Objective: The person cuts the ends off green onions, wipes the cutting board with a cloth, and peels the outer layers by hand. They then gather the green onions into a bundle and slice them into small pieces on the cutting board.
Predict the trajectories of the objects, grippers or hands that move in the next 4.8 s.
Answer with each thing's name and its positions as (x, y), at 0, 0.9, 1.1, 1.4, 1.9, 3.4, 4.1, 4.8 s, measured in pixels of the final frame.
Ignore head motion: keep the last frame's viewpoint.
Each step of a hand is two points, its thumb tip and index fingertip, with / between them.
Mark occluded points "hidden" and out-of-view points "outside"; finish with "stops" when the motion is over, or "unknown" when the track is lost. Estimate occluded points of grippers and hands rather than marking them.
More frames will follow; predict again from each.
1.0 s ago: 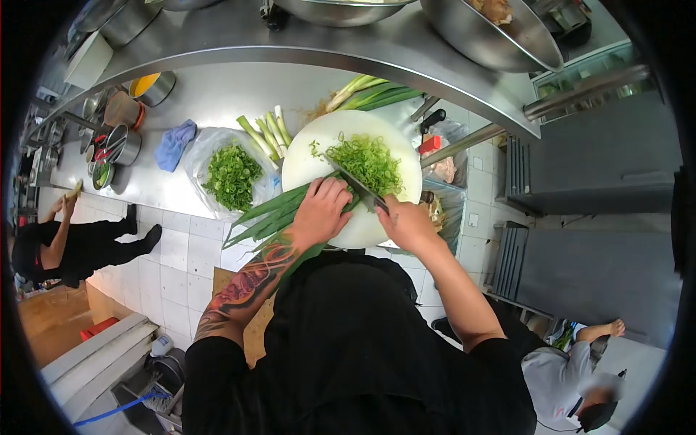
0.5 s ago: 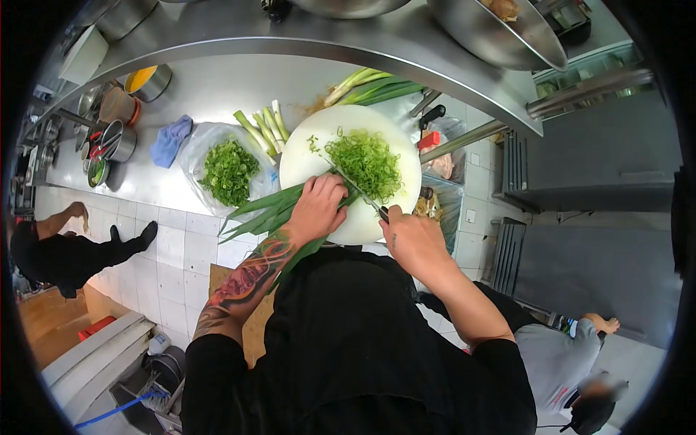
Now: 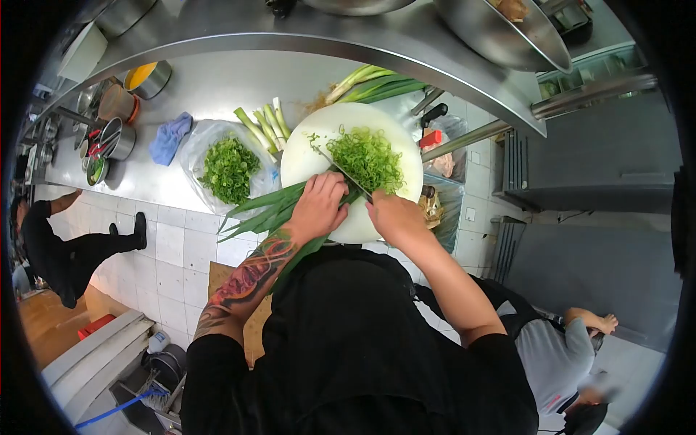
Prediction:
kitchen knife with black handle: (350, 178) (357, 175) (351, 185) (345, 179) (350, 182) (366, 182) (356, 182) (352, 177)
right hand: (368, 201)/(380, 202) (375, 195)/(387, 195) (374, 211)/(388, 209) (367, 205)/(381, 206) (370, 203)/(384, 203) (385, 208)/(396, 206) (374, 205)/(384, 204) (369, 197)/(379, 197)

